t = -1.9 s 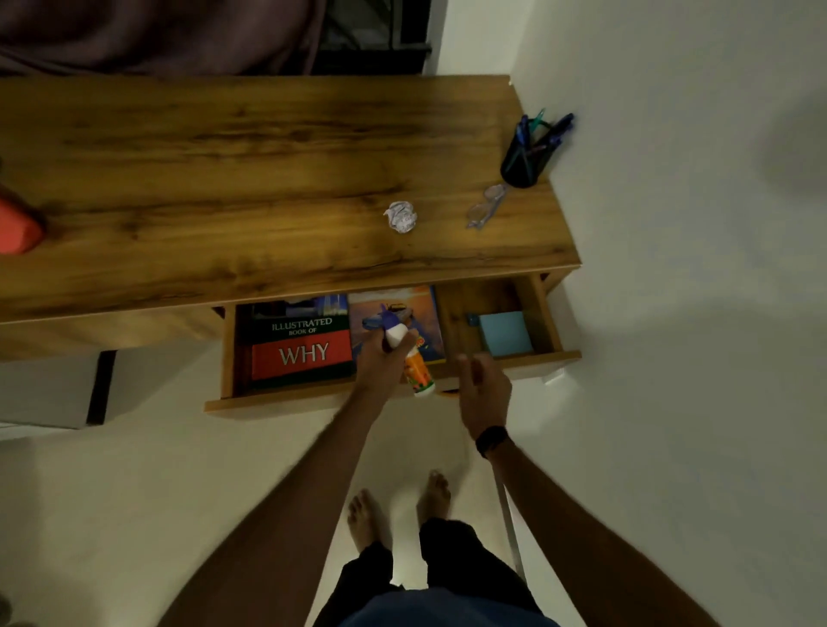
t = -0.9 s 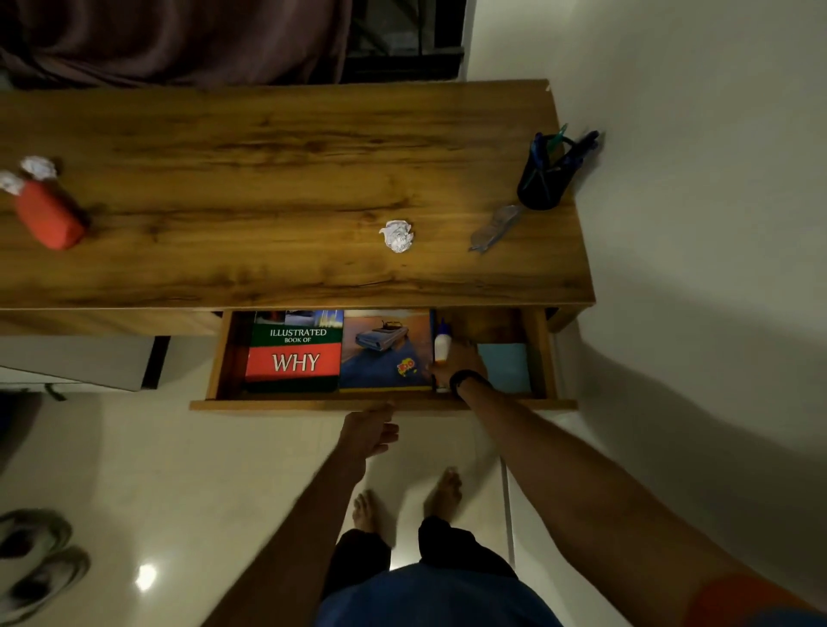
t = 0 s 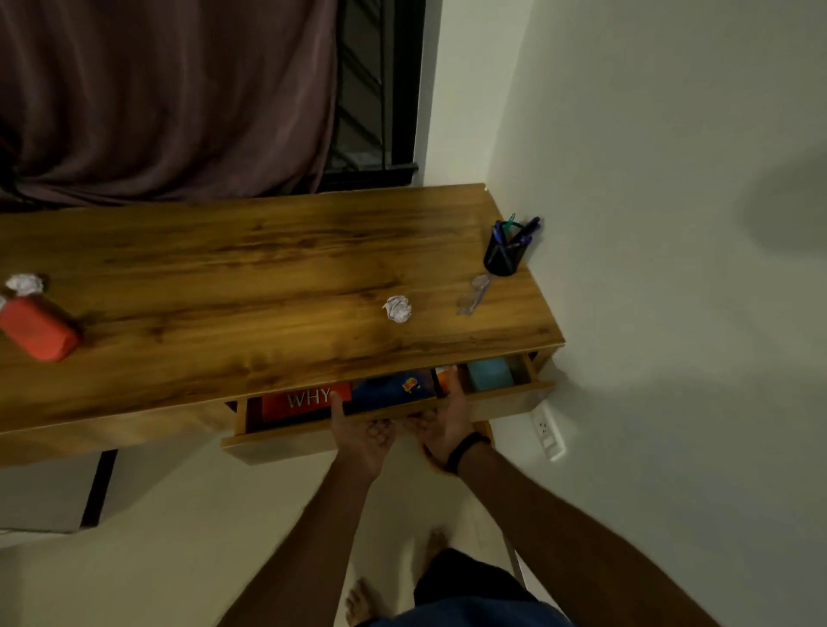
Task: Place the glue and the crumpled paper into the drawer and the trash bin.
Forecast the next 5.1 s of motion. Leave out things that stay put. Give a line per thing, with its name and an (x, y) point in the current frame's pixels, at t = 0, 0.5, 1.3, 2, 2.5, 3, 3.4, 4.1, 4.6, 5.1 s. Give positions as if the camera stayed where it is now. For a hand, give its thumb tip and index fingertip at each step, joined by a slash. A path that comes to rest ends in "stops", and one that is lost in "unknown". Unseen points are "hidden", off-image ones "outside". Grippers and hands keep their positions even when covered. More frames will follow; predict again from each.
wooden drawer with divider: (388, 406) (366, 399) (385, 398) stops
crumpled paper ball: (397, 308) (397, 308) (397, 308) (397, 308) (397, 308) (397, 308) (397, 308) (397, 308) (406, 322) (471, 415)
crumpled paper ball: (3, 303) (3, 303) (3, 303) (3, 303) outside (28, 260) (147, 272) (371, 345) (460, 392) (495, 443)
crumpled paper ball: hidden outside outside outside outside outside (1, 257) (295, 306) hidden hidden
left hand: (339, 392)/(380, 403) (328, 336)/(350, 370) (199, 350)/(197, 359) outside outside outside (3, 268)/(11, 264) (309, 310)/(307, 309) (409, 334)/(411, 314) (481, 425)/(478, 416)
right hand: (444, 364)/(420, 383) (396, 335)/(391, 351) (231, 332)/(238, 336) (13, 304)/(15, 297) outside outside/(21, 253) (103, 263)/(128, 265) (349, 330)/(355, 339) (444, 372)/(448, 380) (490, 418)/(492, 432)

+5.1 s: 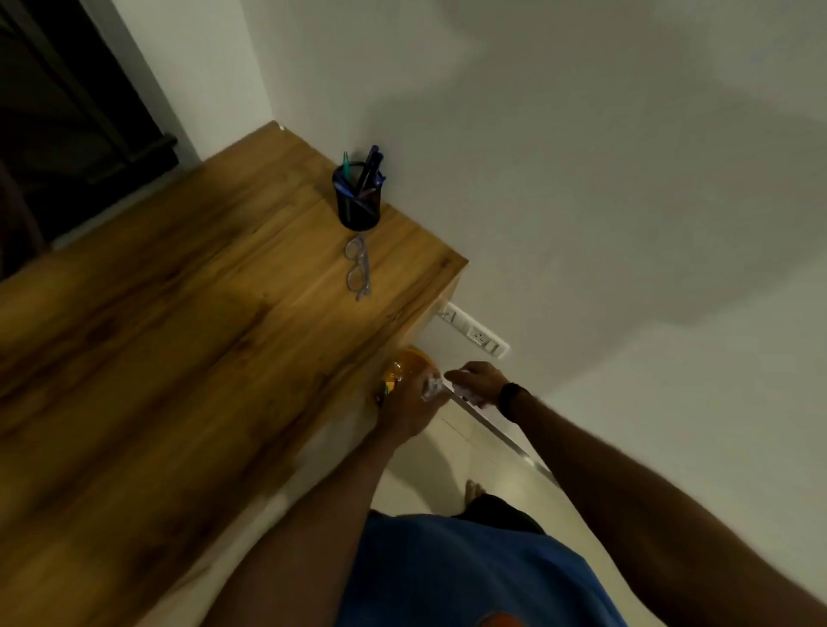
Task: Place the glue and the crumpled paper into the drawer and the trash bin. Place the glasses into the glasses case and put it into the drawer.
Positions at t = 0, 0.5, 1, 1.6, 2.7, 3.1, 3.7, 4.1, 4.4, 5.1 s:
crumpled paper ball: (463, 390) (441, 378) hidden hidden hidden hidden hidden hidden hidden hidden
clear-framed glasses: (358, 266) (358, 266) (358, 266) (358, 266) (195, 366) (53, 555) outside outside outside outside
left hand: (449, 392)/(439, 382) (420, 376)/(418, 382) (408, 380)/(403, 391) (421, 361)/(418, 362) (233, 489)/(168, 502) outside outside outside outside outside
right hand: (449, 376)/(458, 387) (442, 364)/(433, 377) (422, 372)/(422, 385) (404, 344)/(405, 350) (208, 365)/(215, 365) (43, 562)/(48, 561) outside outside outside outside

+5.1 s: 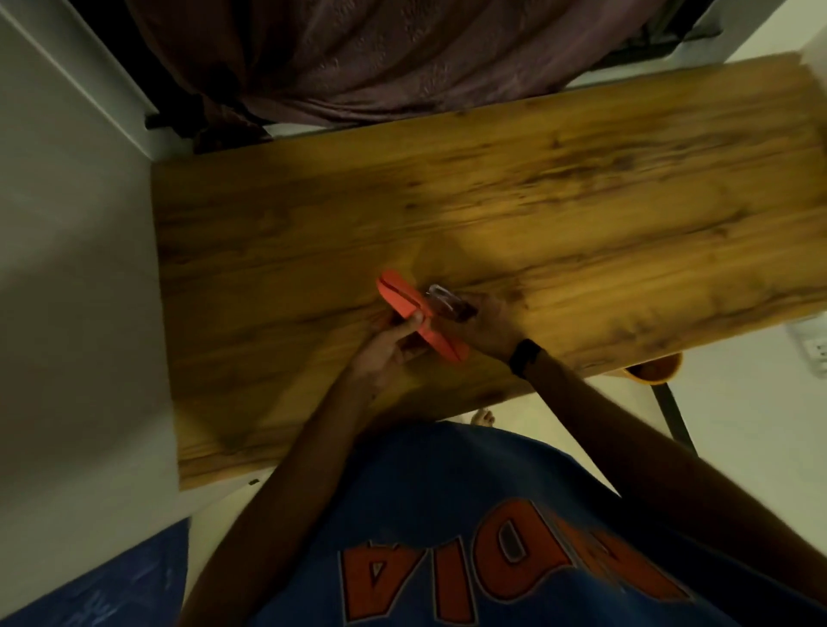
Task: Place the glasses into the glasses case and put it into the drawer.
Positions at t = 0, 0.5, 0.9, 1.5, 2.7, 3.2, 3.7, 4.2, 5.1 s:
plain wooden drawer: hidden hidden hidden hidden hidden (416, 422) (386, 426) (438, 462) (449, 486)
clear-framed glasses: (448, 301) (472, 284) (461, 279) (416, 308) hidden hidden hidden hidden hidden
orange-red glasses case: (421, 317) (443, 317) (436, 310) (441, 303) (450, 315) (458, 308) stops
left hand: (426, 317)/(426, 308) (436, 308)/(445, 301) (426, 297)/(427, 292) (390, 295)/(431, 299) (440, 370)/(448, 371) (399, 457)/(403, 449) (367, 436)/(401, 409) (384, 505)/(418, 475) (429, 405)/(396, 370)
right hand: (430, 324)/(434, 305) (469, 293)/(474, 285) (450, 295)/(450, 284) (441, 311)/(425, 302) (493, 328)/(469, 307) (479, 442)/(482, 446) (463, 421)/(457, 419) (467, 497)/(459, 497) (476, 361)/(475, 309)

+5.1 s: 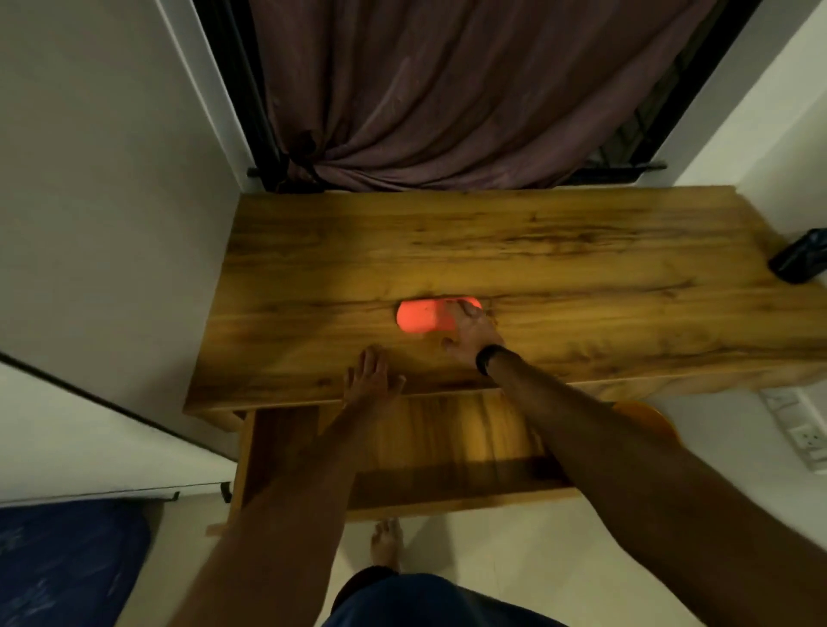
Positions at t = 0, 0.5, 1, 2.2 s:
orange-red glasses case: (438, 314) (435, 335) (506, 463) (516, 441)
left hand: (402, 378)/(381, 349) (407, 370)/(385, 335) (445, 430)/(417, 399) (442, 482)/(447, 484)
right hand: (445, 344)/(449, 305) (431, 355)/(444, 319) (515, 485)/(505, 442) (531, 463)/(551, 462)

